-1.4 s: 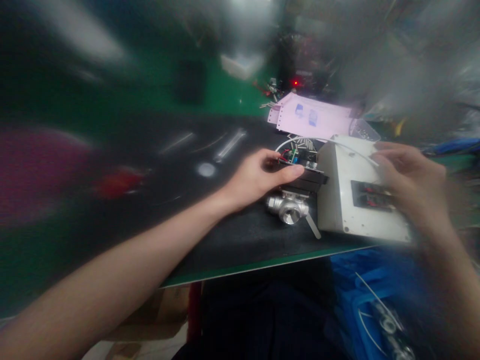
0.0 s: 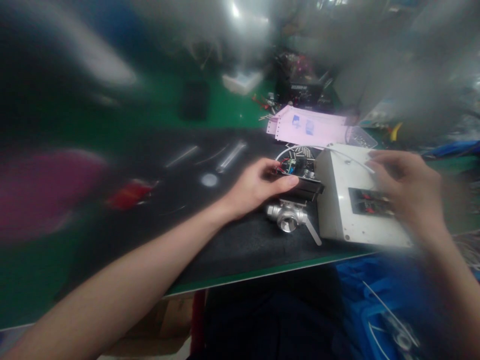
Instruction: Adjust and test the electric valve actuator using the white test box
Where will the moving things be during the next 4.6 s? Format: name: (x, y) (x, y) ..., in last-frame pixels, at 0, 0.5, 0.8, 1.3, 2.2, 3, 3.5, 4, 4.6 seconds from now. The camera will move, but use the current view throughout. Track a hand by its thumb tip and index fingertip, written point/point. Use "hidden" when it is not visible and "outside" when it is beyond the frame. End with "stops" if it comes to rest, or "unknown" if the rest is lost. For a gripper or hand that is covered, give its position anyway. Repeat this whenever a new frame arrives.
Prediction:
black electric valve actuator with steel valve: (297, 189) (297, 188) (297, 188) (297, 188) (297, 188) (295, 190) (295, 190) (296, 192) (299, 214)
left hand: (294, 180)/(286, 168) (292, 178)/(286, 167) (293, 177)/(287, 167) (293, 177)/(287, 167) (294, 178)/(289, 168) (292, 181)/(288, 168) (293, 181)/(289, 168) (291, 199)/(288, 168) (278, 239)/(300, 181)
right hand: (374, 168)/(374, 160) (374, 168)/(374, 159) (375, 168)/(375, 160) (375, 168)/(374, 163) (302, 172)/(306, 174) (296, 167)/(298, 171) (303, 164)/(303, 165) (366, 159)/(364, 154) (380, 178)/(376, 172)

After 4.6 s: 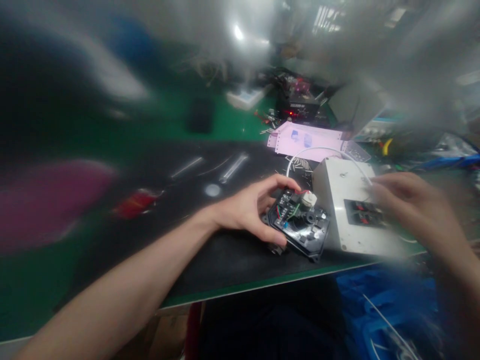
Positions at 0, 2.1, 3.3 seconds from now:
black electric valve actuator with steel valve: (299, 224) (292, 198) (299, 227)
left hand: (279, 249)/(299, 193) (289, 190)/(287, 182) (269, 249)/(301, 193)
right hand: (373, 190)/(370, 185) (369, 178)/(368, 175) (367, 178)/(364, 174)

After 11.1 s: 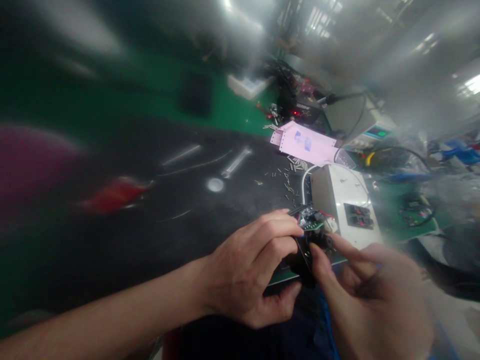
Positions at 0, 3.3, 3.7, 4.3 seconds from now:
left hand: (290, 287)/(300, 252) (294, 240)/(305, 226) (293, 244)/(299, 235) (299, 266)/(302, 239)
right hand: (315, 250)/(338, 257) (346, 234)/(334, 226) unknown

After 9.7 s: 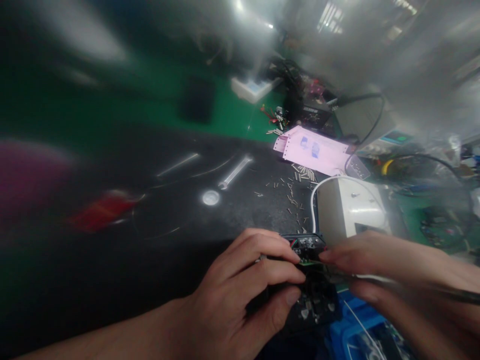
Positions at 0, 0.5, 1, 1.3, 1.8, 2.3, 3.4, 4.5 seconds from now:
metal tweezers: (397, 285) (402, 288) (400, 285) (401, 279) (391, 250) (401, 285) (389, 257) (408, 296)
right hand: (352, 291)/(341, 267) (343, 292)/(333, 265) (348, 284)/(339, 265) (352, 286)/(341, 257) (346, 281)/(332, 247) (346, 291)/(334, 264) (339, 278)/(325, 254) (361, 310)/(338, 275)

